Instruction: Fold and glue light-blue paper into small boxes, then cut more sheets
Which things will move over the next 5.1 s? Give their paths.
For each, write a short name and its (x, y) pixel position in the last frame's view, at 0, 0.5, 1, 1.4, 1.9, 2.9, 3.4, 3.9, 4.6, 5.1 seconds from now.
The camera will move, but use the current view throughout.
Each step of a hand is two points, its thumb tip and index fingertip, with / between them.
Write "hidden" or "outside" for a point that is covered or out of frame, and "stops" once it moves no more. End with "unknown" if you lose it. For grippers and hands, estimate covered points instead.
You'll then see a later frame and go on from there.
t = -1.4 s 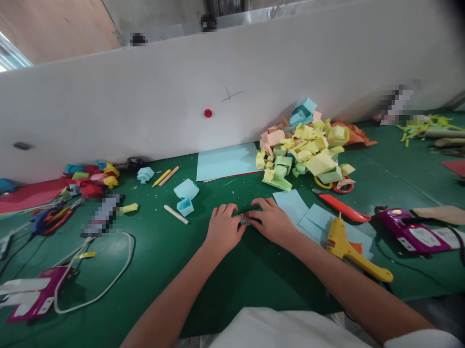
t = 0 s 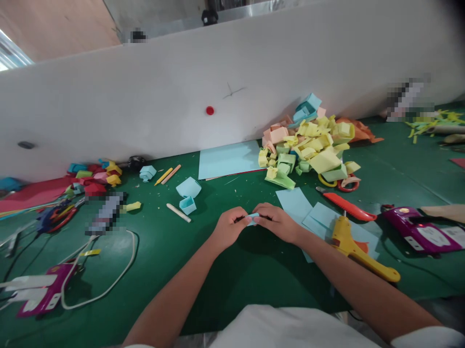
small light-blue folded paper box: (253, 219) (252, 221) (252, 230) (256, 230) (257, 229) (250, 213) stops
yellow hot glue gun: (352, 249) (352, 249) (352, 249) (352, 249) (352, 249) (359, 248) (357, 237) (353, 224) (361, 255) (375, 243)
left hand: (251, 217)/(244, 226) (257, 224)/(247, 229) (257, 230)/(248, 238) (258, 225)/(244, 239) (259, 238)/(263, 220) (249, 220)/(249, 211) (250, 218)/(246, 210) (250, 217)/(246, 209) stops
right hand: (254, 217)/(257, 227) (255, 216)/(259, 227) (253, 230)/(266, 237) (256, 222)/(265, 234) (257, 221)/(263, 231) (376, 270)/(369, 242) unknown

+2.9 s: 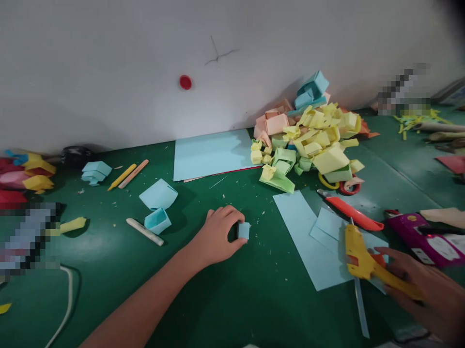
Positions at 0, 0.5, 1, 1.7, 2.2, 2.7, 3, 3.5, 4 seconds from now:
yellow hot glue gun: (363, 261) (366, 252) (368, 241) (373, 275) (402, 270) (453, 261) (353, 277) (356, 265) (294, 223)
left hand: (244, 240)/(243, 228) (244, 237)/(239, 225) (244, 235)/(239, 224) (245, 232)/(240, 223) (245, 231)/(241, 222) (244, 231)/(241, 222) (243, 230)/(241, 221) (243, 228)/(241, 221) (242, 232)/(241, 220)

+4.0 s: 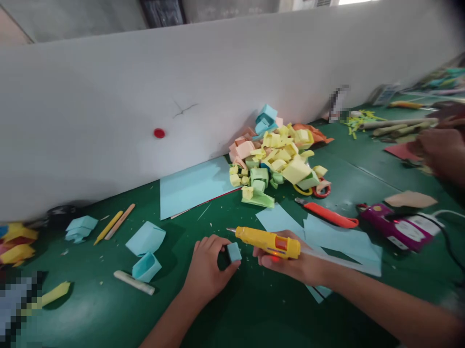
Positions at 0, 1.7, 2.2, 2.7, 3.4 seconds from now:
yellow hot glue gun: (269, 243) (273, 265) (271, 262) (269, 259) (268, 254)
right hand: (261, 259)/(259, 260) (261, 274)/(270, 272) unknown

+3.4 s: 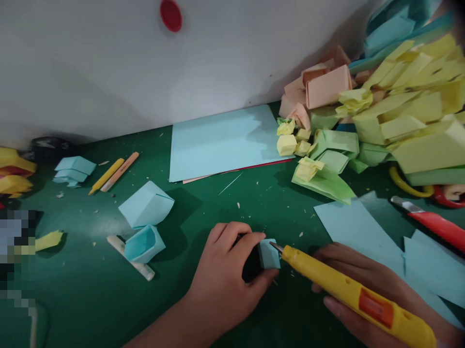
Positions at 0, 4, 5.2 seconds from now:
yellow hot glue gun: (357, 297) (339, 290) (343, 289)
right hand: (326, 292)/(324, 298) (310, 286)/(330, 303) (312, 283)/(333, 302)

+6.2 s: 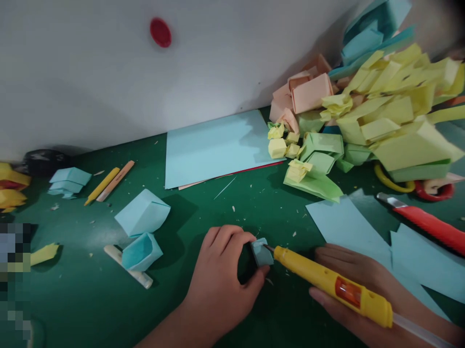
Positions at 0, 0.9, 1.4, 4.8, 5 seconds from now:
right hand: (311, 278)/(336, 304) (313, 277)/(337, 306) (314, 279)/(338, 307) (316, 277)/(331, 296) (317, 279)/(333, 302)

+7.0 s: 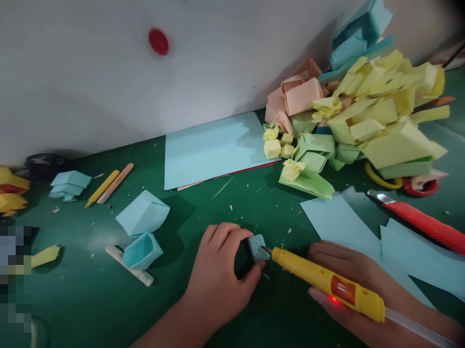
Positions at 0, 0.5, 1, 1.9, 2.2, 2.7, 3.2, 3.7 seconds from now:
yellow hot glue gun: (331, 283) (330, 285) (330, 285) (329, 286) (331, 287) (330, 287) (325, 289) (321, 287)
left hand: (253, 258)/(252, 239) (252, 258)/(252, 239) (253, 256)/(247, 240) (255, 254)/(247, 239) (254, 254)/(246, 239) (255, 257)/(244, 242) (253, 255)/(254, 226) (251, 261)/(253, 233)

